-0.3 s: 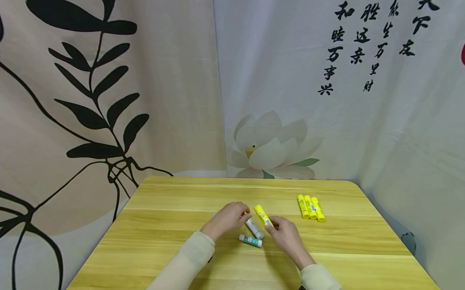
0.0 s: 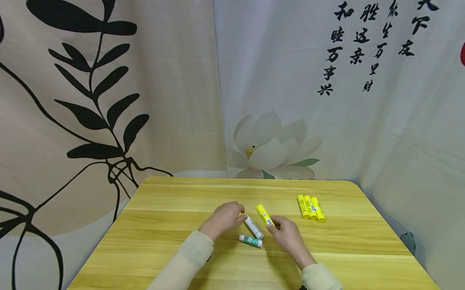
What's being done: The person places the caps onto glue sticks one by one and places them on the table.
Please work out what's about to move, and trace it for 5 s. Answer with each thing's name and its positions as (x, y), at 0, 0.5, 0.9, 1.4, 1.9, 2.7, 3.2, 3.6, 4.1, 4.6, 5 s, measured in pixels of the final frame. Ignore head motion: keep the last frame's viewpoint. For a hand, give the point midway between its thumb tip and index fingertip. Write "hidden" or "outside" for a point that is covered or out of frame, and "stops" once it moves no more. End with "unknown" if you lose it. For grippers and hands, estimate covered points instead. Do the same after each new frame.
yellow glue stick: (265, 216) (267, 215) (269, 214) (275, 214) (278, 214) (286, 213) (293, 211) (299, 208) (306, 206) (315, 206) (322, 205)
left hand: (242, 216) (236, 218) (234, 219) (231, 220) (228, 221) (226, 221) stops
right hand: (264, 222) (266, 221) (269, 220) (275, 219) (279, 220) (286, 219) (293, 216) (299, 214) (306, 212) (315, 211) (322, 210)

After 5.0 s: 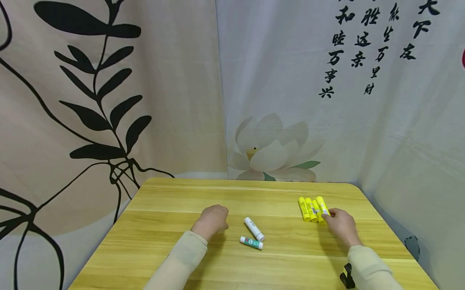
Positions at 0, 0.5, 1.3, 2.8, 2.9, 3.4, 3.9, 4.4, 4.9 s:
yellow glue stick: (323, 208) (331, 210) (335, 214) (326, 212) (326, 212) (326, 212) (326, 213) (326, 212) (324, 208)
left hand: (223, 224) (223, 223) (222, 224) (220, 223) (220, 223) (219, 222) (216, 219) (214, 213) (212, 212)
right hand: (323, 212) (331, 215) (336, 220) (330, 215) (330, 215) (330, 216) (330, 213) (330, 211) (319, 205)

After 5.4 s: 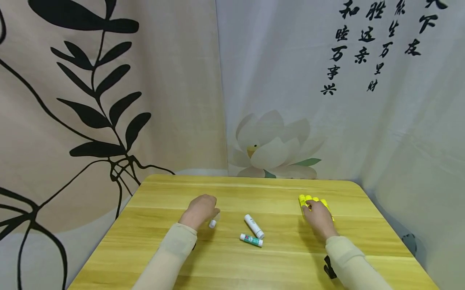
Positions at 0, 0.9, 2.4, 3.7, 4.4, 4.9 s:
white glue stick: (254, 226) (254, 226) (257, 221) (262, 223) stops
right hand: (302, 204) (256, 222) (256, 227) (260, 226) stops

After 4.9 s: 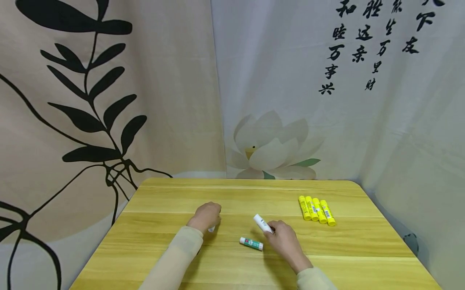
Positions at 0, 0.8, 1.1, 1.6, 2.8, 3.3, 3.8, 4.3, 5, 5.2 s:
left hand: (216, 218) (226, 214) (229, 213) (235, 210) (246, 211) stops

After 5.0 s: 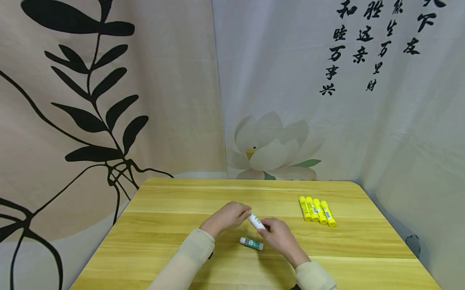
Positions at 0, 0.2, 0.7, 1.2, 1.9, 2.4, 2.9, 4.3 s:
white glue stick: (257, 223) (257, 223) (260, 221) (264, 219) (268, 218) (271, 218) (280, 213) (321, 205)
white glue stick cap: (251, 215) (251, 215) (254, 213) (258, 211) (262, 211) (266, 210) (274, 205) (316, 197)
left hand: (248, 215) (248, 214) (248, 214) (243, 217) (227, 219) (223, 218) (221, 219) (219, 219)
right hand: (254, 229) (254, 228) (258, 226) (261, 224) (266, 223) (271, 222) (279, 218) (320, 211)

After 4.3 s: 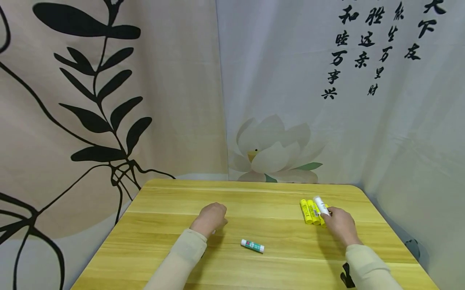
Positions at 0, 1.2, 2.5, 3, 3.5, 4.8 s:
white glue stick: (323, 207) (344, 218) (339, 219) stops
white glue stick cap: (318, 199) (341, 211) (336, 213) stops
right hand: (321, 213) (343, 224) (340, 225) stops

